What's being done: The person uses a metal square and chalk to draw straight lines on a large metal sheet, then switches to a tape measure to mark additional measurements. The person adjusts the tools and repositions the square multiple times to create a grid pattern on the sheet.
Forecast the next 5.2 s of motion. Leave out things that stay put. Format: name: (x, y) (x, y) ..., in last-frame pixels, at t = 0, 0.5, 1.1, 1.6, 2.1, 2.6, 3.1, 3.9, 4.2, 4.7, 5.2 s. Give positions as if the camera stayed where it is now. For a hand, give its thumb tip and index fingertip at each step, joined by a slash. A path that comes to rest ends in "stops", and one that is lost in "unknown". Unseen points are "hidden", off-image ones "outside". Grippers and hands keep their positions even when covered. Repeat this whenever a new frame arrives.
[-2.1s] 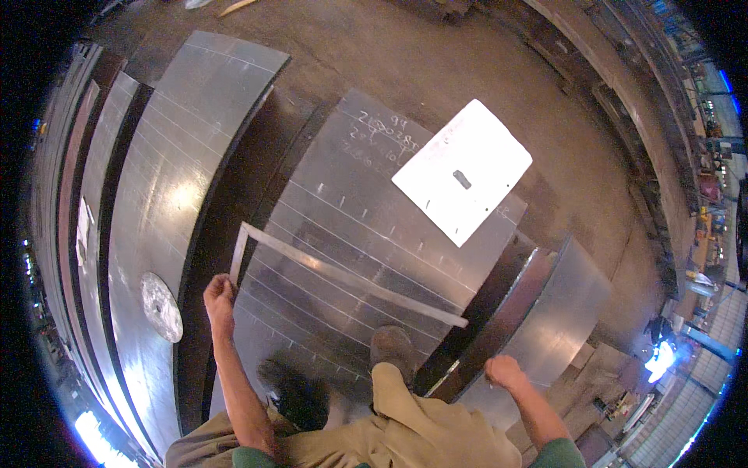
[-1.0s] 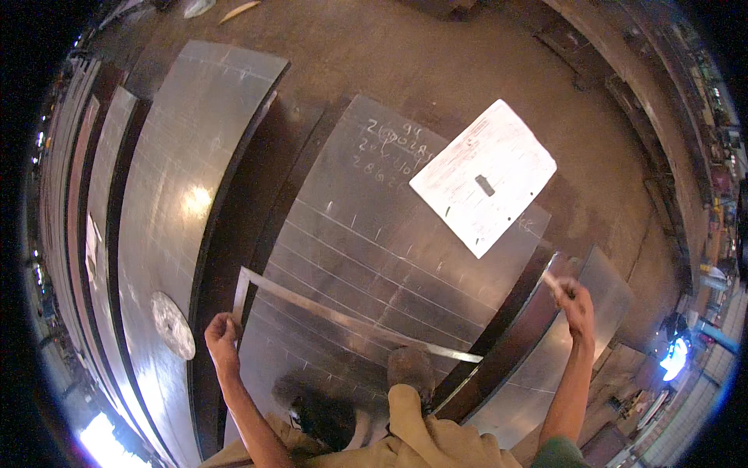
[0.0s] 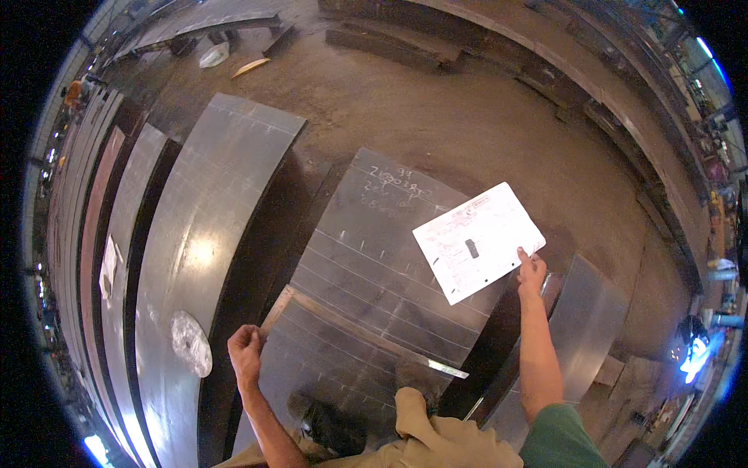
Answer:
L-shaped metal square: (344, 324) (347, 317) (353, 325) (344, 323) (330, 336) (243, 405) (231, 414) (188, 296) (205, 320) (206, 329) (241, 311)
white paper drawing: (479, 242) (493, 243) (492, 239) (502, 238) (484, 234) (300, 203) (222, 218) stops
white chalk stick: (530, 275) (528, 270) (523, 264) (527, 273) (519, 263) (354, 203) (296, 198) (588, 291) (621, 278) (415, 126) (399, 181)
left hand: (257, 331)/(261, 331) (258, 329)/(262, 330) (268, 332)/(272, 338) (255, 328)/(260, 343) (241, 353)/(247, 363) (181, 444)/(190, 450) (181, 446)/(188, 449) (147, 356)/(160, 363) (164, 367)/(175, 372) (176, 397)/(184, 395) (235, 393)/(253, 395)
right hand: (519, 249)/(524, 253) (511, 265)/(516, 267) (497, 262)/(526, 255) (506, 272)/(519, 267) (498, 265)/(508, 260) (340, 216)/(351, 208) (276, 215)/(298, 200) (578, 288)/(560, 302) (615, 274)/(573, 278) (394, 134)/(391, 141) (343, 210)/(338, 207)

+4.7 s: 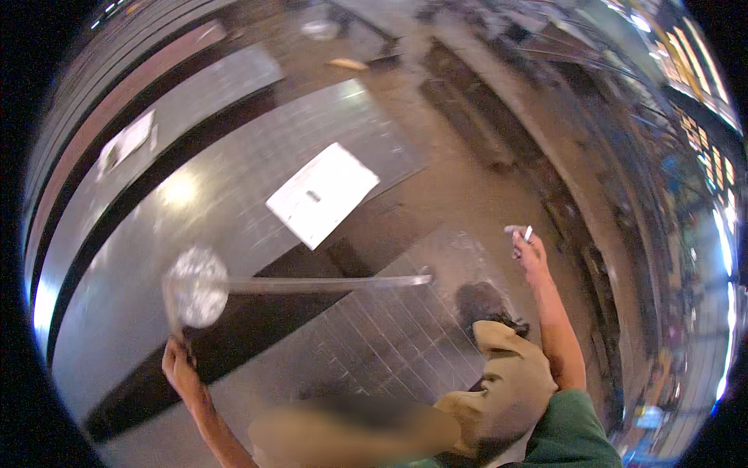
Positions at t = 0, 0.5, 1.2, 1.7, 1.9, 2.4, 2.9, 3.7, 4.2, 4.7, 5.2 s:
L-shaped metal square: (257, 285) (322, 290) (357, 338) (354, 336) (354, 330) (348, 333) stops
white chalk stick: (528, 234) (491, 256) (446, 280) (440, 276) (440, 271) (442, 270) (443, 270) (443, 273) (443, 270) stops
left hand: (172, 338)/(185, 340) (257, 363)/(273, 372) (334, 395)/(331, 403) (332, 399)/(327, 405) (330, 394)/(320, 400) (321, 380)/(310, 380) stops
right hand: (516, 231)/(507, 233) (447, 255)/(438, 251) (448, 282)/(437, 276) (442, 278)/(432, 267) (441, 273)/(433, 263) stops

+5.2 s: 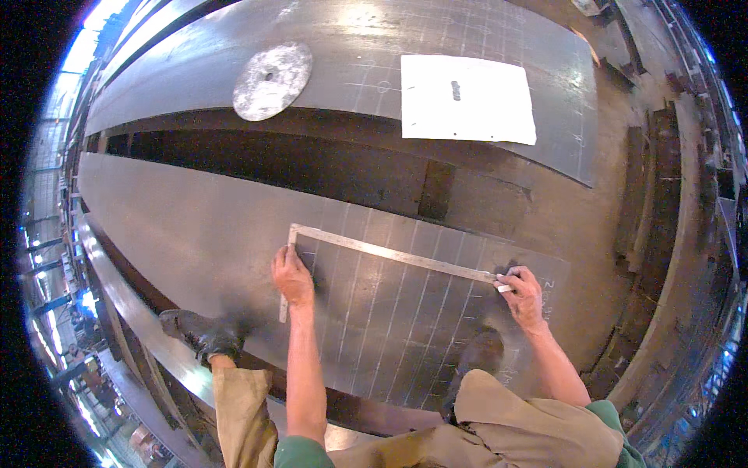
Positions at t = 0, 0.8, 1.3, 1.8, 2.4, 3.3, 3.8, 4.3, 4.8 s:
left hand: (294, 254)/(290, 245) (298, 256)/(292, 247) (296, 256)/(290, 246) (295, 253)/(289, 246) (297, 254)/(291, 246) (295, 253)/(290, 248) (296, 253)/(290, 248) (335, 247)/(289, 246) (350, 250)/(289, 247)

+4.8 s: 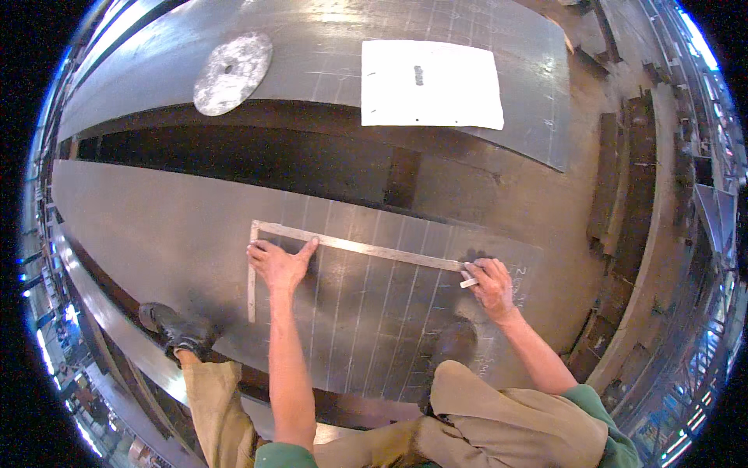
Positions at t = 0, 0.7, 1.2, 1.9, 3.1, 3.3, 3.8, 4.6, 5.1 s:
L-shaped metal square: (325, 240) (328, 241) (319, 237) (280, 228) (321, 237) (325, 237) (322, 244) (318, 257) (318, 257)
white chalk stick: (467, 283) (468, 284) (456, 241) hidden hidden hidden hidden hidden hidden
right hand: (469, 281)/(469, 265) (469, 285)/(469, 265) (459, 257)/(460, 239) (290, 228)/(279, 217) (470, 265)/(471, 264) (485, 269)/(486, 267) (490, 270)/(489, 268) (419, 207)/(415, 189) (436, 112)/(454, 114)

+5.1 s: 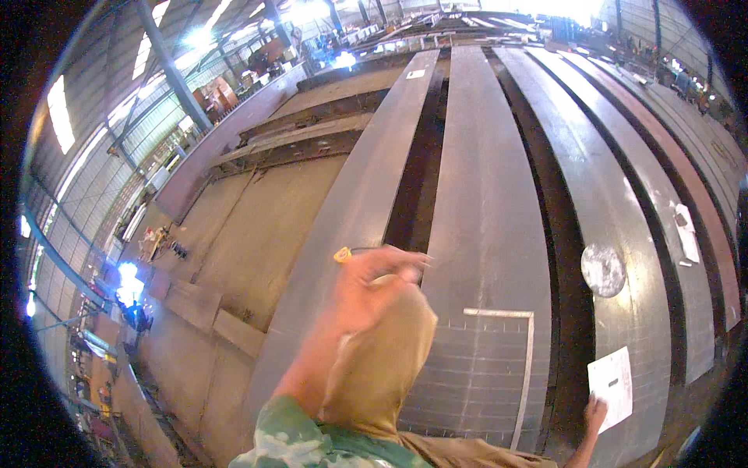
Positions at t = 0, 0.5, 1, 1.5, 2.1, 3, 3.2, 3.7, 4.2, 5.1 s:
yellow tape measure: (342, 255) (342, 255) (347, 258) (429, 266) (460, 295) (496, 319) stops
left hand: (417, 278)/(423, 261) (349, 255)/(342, 247) (350, 265)/(351, 250) (416, 273)/(435, 274) (482, 255)/(488, 247) (456, 317)/(462, 306) (449, 320)/(456, 308) stops
right hand: (592, 393)/(591, 404) (575, 416)/(585, 408) (439, 317)/(446, 314) (420, 260)/(435, 265) (471, 297)/(464, 296) (511, 317)/(494, 332) stops

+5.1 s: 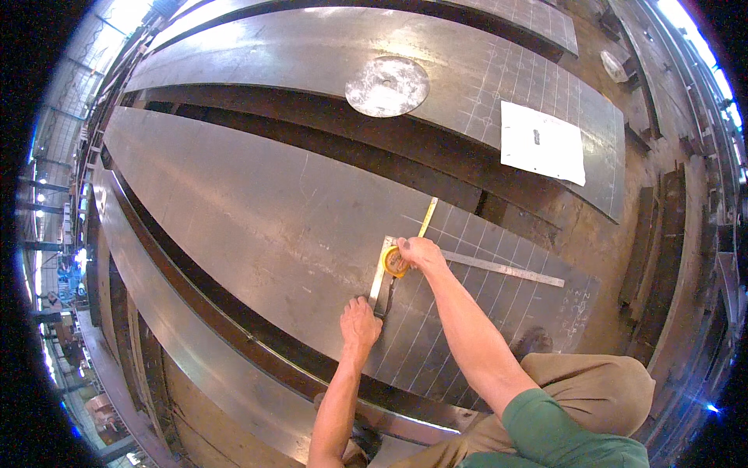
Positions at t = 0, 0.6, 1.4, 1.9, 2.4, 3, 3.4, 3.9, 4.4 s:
L-shaped metal square: (448, 255) (449, 257) (416, 207) (284, 142) (271, 204) (341, 147) stops
yellow tape measure: (396, 261) (398, 262) (496, 201) (452, 223) (403, 261) (404, 269) (393, 266) stops
left hand: (372, 318)/(363, 307) (373, 319)/(363, 306) (256, 249)/(256, 275) (213, 232)/(220, 245) (232, 272)/(237, 280) (309, 170)/(307, 166) (429, 213)/(435, 216) (436, 206)/(438, 209) (435, 209)/(440, 211)
right hand: (398, 238)/(409, 257) (397, 243)/(408, 253) (519, 188)/(492, 178) (464, 210)/(466, 203) (394, 251)/(423, 252) (390, 266)/(422, 273) (380, 264)/(415, 260) (383, 260)/(406, 257) (382, 261)/(406, 257)

